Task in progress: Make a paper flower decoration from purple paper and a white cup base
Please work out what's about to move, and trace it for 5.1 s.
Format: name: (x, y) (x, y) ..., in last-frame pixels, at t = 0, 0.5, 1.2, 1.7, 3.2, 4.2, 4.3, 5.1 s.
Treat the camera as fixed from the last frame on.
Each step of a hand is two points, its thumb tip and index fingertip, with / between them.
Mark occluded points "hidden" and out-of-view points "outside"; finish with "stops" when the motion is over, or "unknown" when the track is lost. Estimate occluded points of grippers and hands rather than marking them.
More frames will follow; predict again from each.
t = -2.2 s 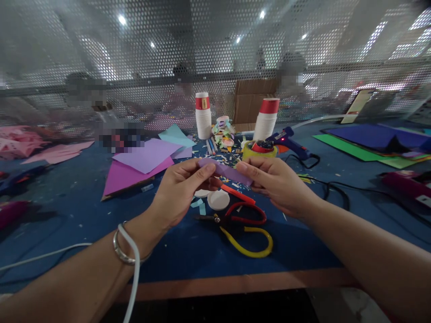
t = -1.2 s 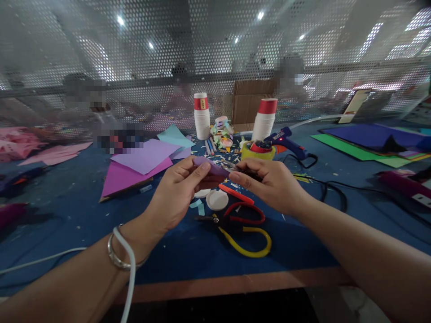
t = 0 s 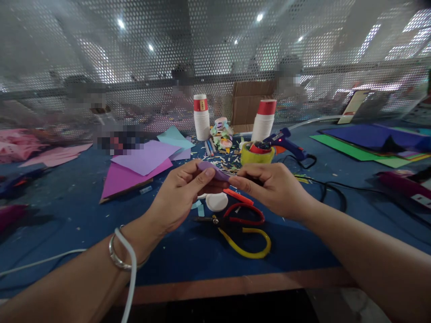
purple paper strip: (214, 170) (216, 174) (228, 197) (231, 202) (213, 167) (199, 167) stops
small dark thread snips: (230, 173) (230, 175) (238, 176) (238, 173) (250, 162) (233, 172) (233, 173) (228, 176)
left hand: (220, 168)/(220, 175) (220, 171)/(220, 178) (230, 179)/(224, 188) (229, 184)/(227, 190) (208, 161)/(205, 165) (221, 171)/(226, 171) (223, 172)/(227, 173) (225, 178)/(222, 181)
right hand: (229, 179)/(242, 193) (227, 180)/(243, 194) (225, 184)/(233, 188) (227, 184)/(233, 192) (231, 169)/(238, 176) (225, 173)/(231, 187) (225, 174)/(232, 189) (226, 176)/(242, 195)

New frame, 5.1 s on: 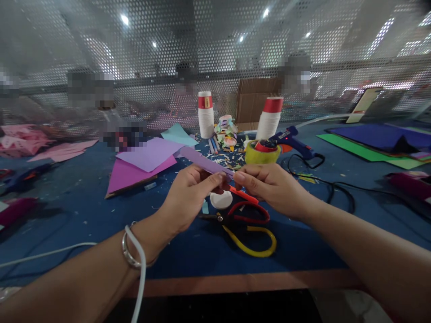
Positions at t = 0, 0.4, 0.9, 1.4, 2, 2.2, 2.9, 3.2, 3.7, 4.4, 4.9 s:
purple paper strip: (205, 162) (205, 163) (204, 168) (205, 169) (207, 170) (204, 170) (222, 190) (223, 184) (211, 164) (201, 160) (203, 165)
small dark thread snips: (234, 173) (234, 174) (234, 172) (234, 172) (235, 172) (242, 171) (257, 157) (256, 152) (250, 158) (234, 174) (232, 170)
left hand: (231, 174)/(228, 178) (232, 174)/(229, 179) (233, 173)/(238, 173) (232, 175)/(236, 171) (233, 175)/(234, 175) (231, 174)/(229, 176) (240, 198)/(235, 186) (249, 195)/(240, 185) (230, 168)/(225, 169) (220, 163)/(220, 166) (225, 167)/(227, 169)
right hand: (233, 173)/(247, 193) (233, 175)/(246, 194) (233, 173)/(248, 191) (231, 171)/(243, 192) (230, 172)/(242, 192) (236, 160)/(245, 184) (239, 164)/(246, 172) (239, 159)/(245, 168) (232, 165)/(240, 174) (234, 164)/(241, 183) (230, 169)/(239, 188)

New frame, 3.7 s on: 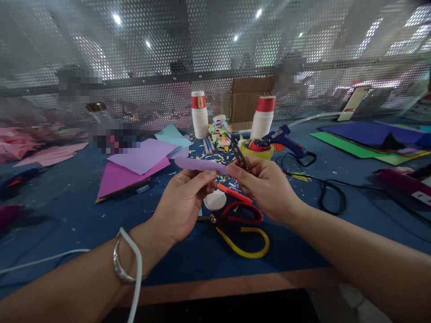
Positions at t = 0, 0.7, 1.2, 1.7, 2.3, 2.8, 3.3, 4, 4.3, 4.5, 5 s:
purple paper strip: (202, 166) (191, 163) (193, 167) (195, 170) (194, 171) (195, 170) (192, 167) (204, 169) stops
small dark thread snips: (241, 160) (225, 177) (222, 173) (222, 174) (223, 175) (223, 174) (233, 171) (243, 180) (247, 181) (242, 183) (242, 183)
left hand: (221, 170)/(217, 171) (211, 165)/(211, 168) (216, 169)/(219, 171) (217, 171)/(222, 171) (220, 173)/(222, 174) (220, 172)/(221, 173) (214, 169)/(214, 170) (221, 180)/(215, 182) (216, 181)/(211, 184) (216, 180)/(214, 180) (222, 176)/(219, 179)
right hand: (223, 167)/(232, 176) (225, 166)/(233, 185) (221, 171)/(231, 190) (221, 171)/(231, 191) (221, 171)/(234, 190) (220, 171)/(232, 188) (228, 159)/(237, 179) (236, 183)/(243, 183) (243, 182)/(249, 181) (242, 173)/(248, 173) (217, 183)/(223, 188)

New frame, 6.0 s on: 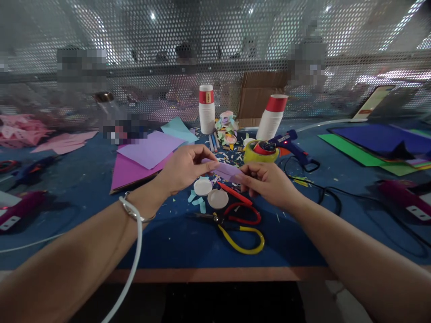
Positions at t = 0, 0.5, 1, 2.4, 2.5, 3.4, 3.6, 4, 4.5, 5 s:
blue hot glue gun: (288, 144) (288, 144) (288, 144) (285, 142) (286, 141) (284, 133) (281, 135) (274, 138) (266, 142) (265, 143)
small brown cardboard piece: hidden hidden hidden (200, 151) (188, 148) (195, 159) (192, 159) (196, 156) (198, 158) (196, 163)
left hand: (222, 166)/(216, 164) (206, 158)/(207, 156) (204, 184)/(200, 181) (204, 157)/(197, 148) (192, 149)/(183, 143) (195, 156)/(188, 152) (199, 161)/(192, 155) (205, 159)/(199, 149) (202, 158)/(195, 156) (199, 158)/(191, 157)
right hand: (233, 178)/(239, 183) (241, 169)/(243, 176) (239, 177)/(241, 183) (279, 153)/(291, 135) (280, 153)/(293, 134) (280, 148)/(301, 125) (277, 149)/(296, 126) (272, 152)/(289, 129) (264, 158)/(280, 133) (264, 159)/(279, 134)

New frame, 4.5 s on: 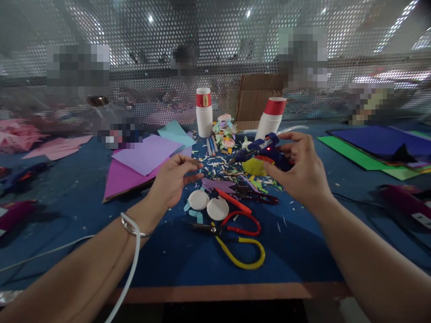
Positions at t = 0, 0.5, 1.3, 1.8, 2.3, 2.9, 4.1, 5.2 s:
blue hot glue gun: (266, 148) (265, 149) (259, 151) (254, 154) stops
small brown cardboard piece: (195, 165) (193, 170) (212, 175) stops
left hand: (199, 166)/(192, 163) (196, 164)/(188, 164) (222, 182)/(215, 170) stops
right hand: (264, 165)/(280, 138) (263, 166)/(279, 140) (261, 168)/(274, 139) (258, 171)/(269, 143) stops

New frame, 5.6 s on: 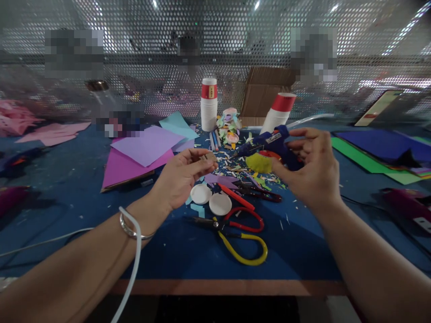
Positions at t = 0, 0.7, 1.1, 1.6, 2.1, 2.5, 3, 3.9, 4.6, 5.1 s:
purple paper strip: (220, 180) (220, 180) (220, 180) (220, 180) (220, 180) (220, 180) (210, 178) (216, 164) (213, 167) (217, 164)
blue hot glue gun: (274, 144) (295, 138) (285, 143) stops
small brown cardboard piece: (210, 158) (210, 159) (213, 161) (211, 161) (206, 159) (201, 156) (200, 156) (208, 175) (209, 178) (201, 173)
left hand: (215, 161)/(207, 153) (218, 165)/(212, 155) (220, 166)/(215, 157) (219, 166)/(214, 156) (213, 163)/(209, 154) (208, 160)/(203, 151) (207, 161)/(202, 150) (217, 161)/(214, 175) (219, 164)/(214, 177) (208, 160)/(207, 170)
right hand: (271, 160)/(289, 136) (291, 151)/(308, 131) (284, 147)/(290, 134) (232, 195)/(231, 194) (229, 183)/(227, 181) (216, 182)/(219, 180) (221, 181)/(220, 179) (227, 164)/(230, 168) (222, 169)/(224, 168) (225, 168)/(228, 166)

